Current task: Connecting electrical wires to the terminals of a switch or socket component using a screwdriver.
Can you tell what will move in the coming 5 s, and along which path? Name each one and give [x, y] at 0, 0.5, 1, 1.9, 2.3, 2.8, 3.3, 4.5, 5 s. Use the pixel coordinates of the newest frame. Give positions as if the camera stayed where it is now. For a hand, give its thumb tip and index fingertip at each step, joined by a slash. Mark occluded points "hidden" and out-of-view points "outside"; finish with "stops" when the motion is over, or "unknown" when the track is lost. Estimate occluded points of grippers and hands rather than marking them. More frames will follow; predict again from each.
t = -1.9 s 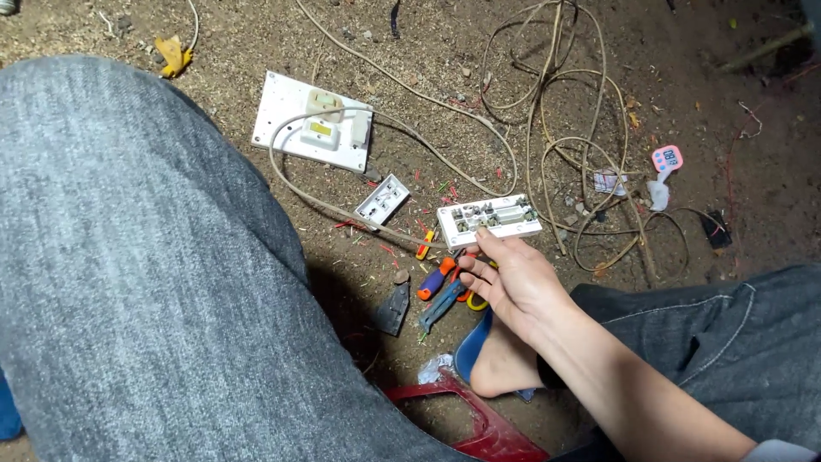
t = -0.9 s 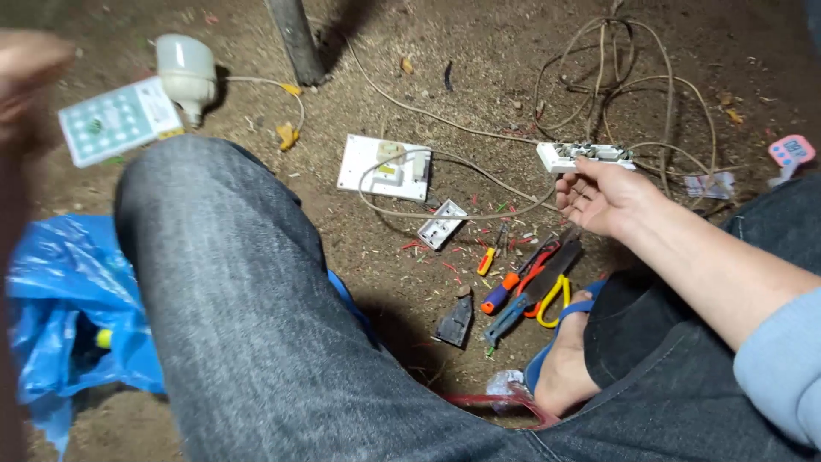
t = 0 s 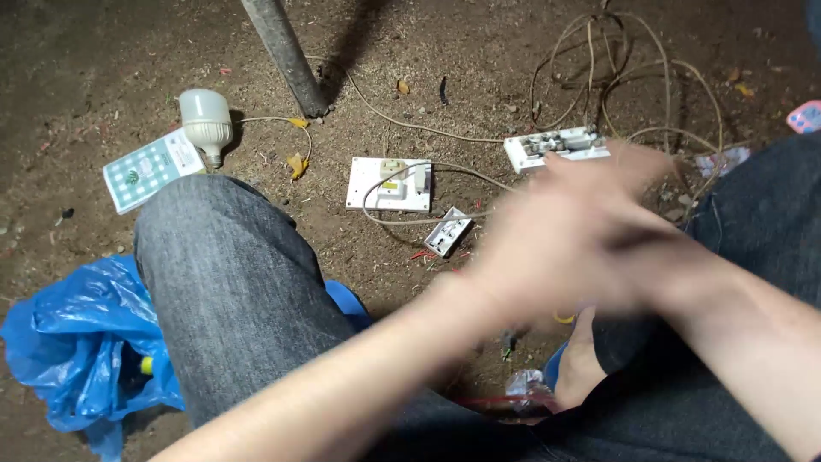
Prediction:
white open-backed power socket strip with attached cord: [557, 149] [506, 166] [499, 173] [490, 178] [487, 182] [485, 185] [485, 182] [482, 185] [479, 186]
left hand: [620, 248]/[608, 204] [414, 170]/[425, 162] [436, 152]/[446, 160] [478, 186]/[476, 177] [469, 190]/[474, 178] [464, 195]/[472, 187] [465, 193]/[469, 181] [463, 199]/[466, 182] [462, 201]/[464, 193]
right hand: [543, 151]/[542, 163] [496, 178]/[500, 185] [485, 185]/[486, 189] [482, 194]/[485, 194] [480, 196]/[483, 194] [482, 202]/[477, 198] [475, 207]/[474, 202] stops

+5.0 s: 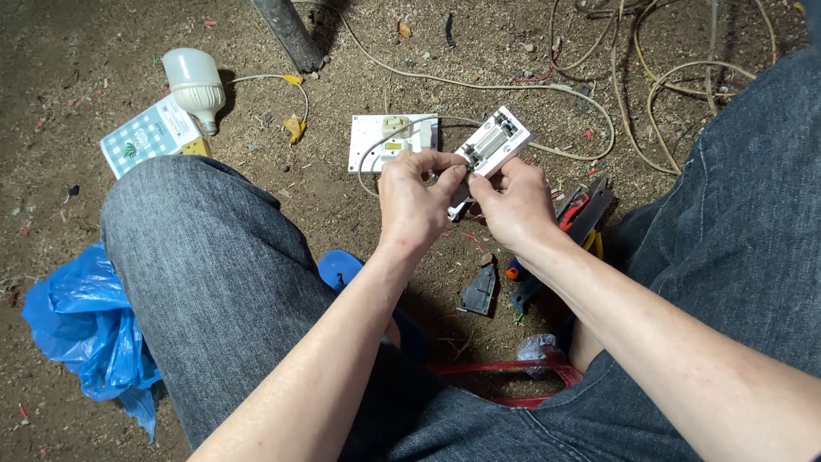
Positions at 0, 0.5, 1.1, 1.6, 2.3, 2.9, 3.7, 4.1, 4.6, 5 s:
white open-backed power socket strip with attached cord: [480, 154] [473, 155] [474, 155] [473, 156] [475, 156] [479, 170] [478, 172] [475, 177] [483, 177] [477, 175]
left hand: [461, 174]/[462, 165] [462, 166]/[452, 168] [463, 168]/[453, 165] [460, 171]/[450, 168] [462, 180]/[456, 181] [458, 193]/[462, 192] [460, 187]/[465, 184] [459, 195]/[455, 175] [460, 188]/[468, 169] [457, 188]/[459, 158]
right hand: [473, 184]/[477, 177] [469, 183]/[474, 181] [471, 179]/[477, 180] [471, 182]/[477, 182] [473, 184]/[478, 179] [477, 198]/[479, 194] [476, 199]/[479, 197] stops

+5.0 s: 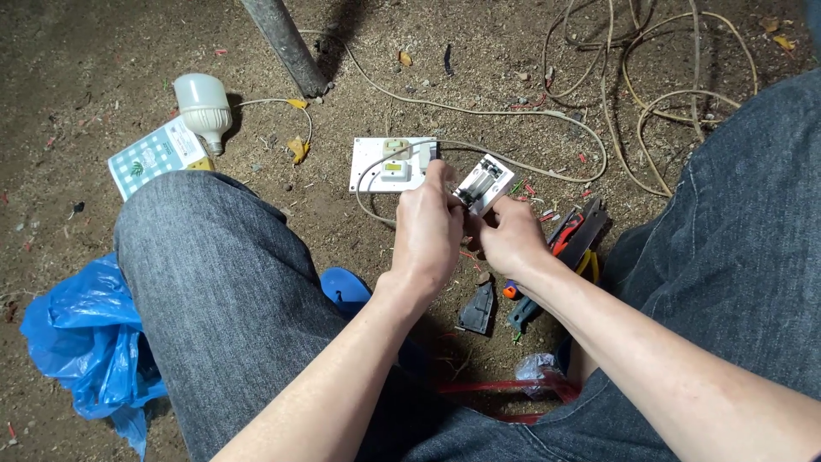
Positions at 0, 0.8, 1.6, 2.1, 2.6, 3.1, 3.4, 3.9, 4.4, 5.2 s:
left hand: [453, 207]/[456, 179] [447, 216]/[433, 162] [452, 208]/[455, 162] [465, 203]/[455, 166] [458, 202]/[447, 208] [458, 211]/[460, 199] [463, 206]/[455, 190] [458, 210]/[446, 180] stops

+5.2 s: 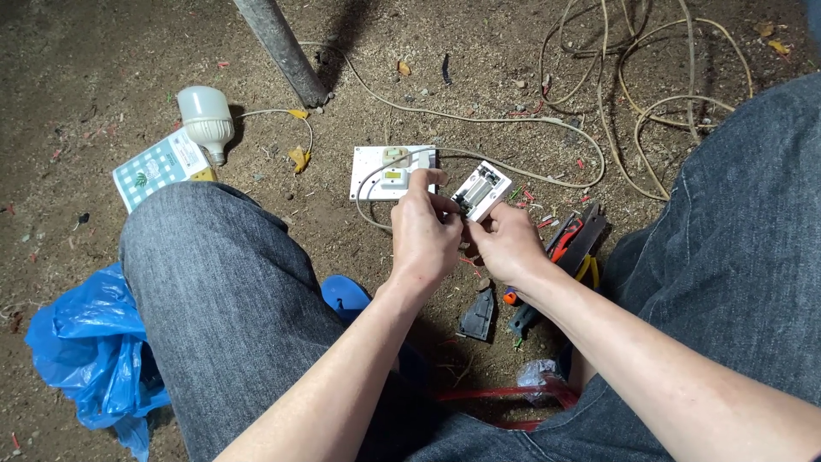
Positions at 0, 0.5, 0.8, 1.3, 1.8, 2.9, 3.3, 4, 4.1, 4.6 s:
left hand: [457, 220]/[447, 183] [454, 218]/[440, 182] [455, 215]/[432, 183] [455, 216]/[432, 182] [455, 216]/[429, 184] [452, 220]/[435, 184] [454, 219]/[434, 186] [451, 218]/[431, 188] [449, 218]/[431, 186] [452, 214]/[434, 180]

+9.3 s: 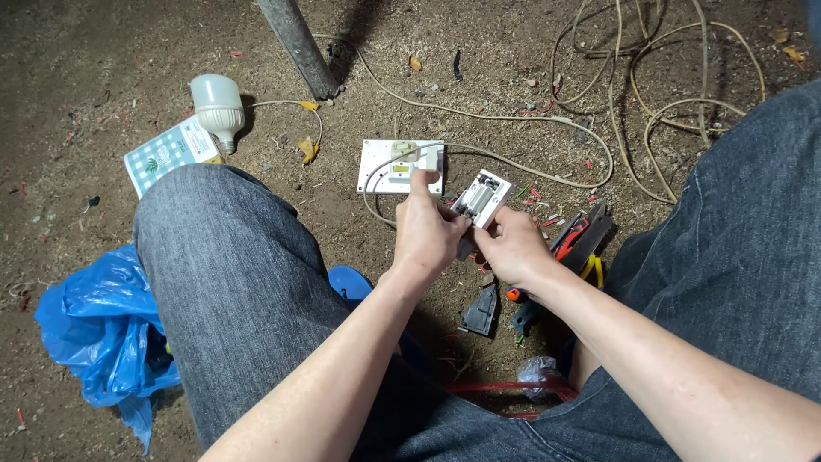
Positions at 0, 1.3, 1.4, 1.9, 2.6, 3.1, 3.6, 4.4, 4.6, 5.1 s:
white open-backed power socket strip with attached cord: [473, 208] [474, 205] [474, 205] [478, 209] [480, 206] [484, 200] [484, 192] [480, 211] [480, 214] [480, 222]
left hand: [463, 222]/[439, 180] [466, 220]/[444, 184] [465, 220]/[445, 181] [466, 224]/[463, 176] [466, 224]/[464, 176] [446, 201]/[416, 171] [459, 203]/[448, 199] [457, 211]/[442, 199] [460, 214]/[444, 200] [467, 221]/[450, 206]
right hand: [469, 235]/[476, 233] [472, 230]/[479, 225] [472, 231]/[478, 226] [483, 234]/[478, 232] [483, 235]/[479, 233] [480, 213]/[484, 216] [474, 202]/[479, 207] [486, 217]/[485, 214] [488, 222]/[486, 217] [487, 231]/[490, 229]

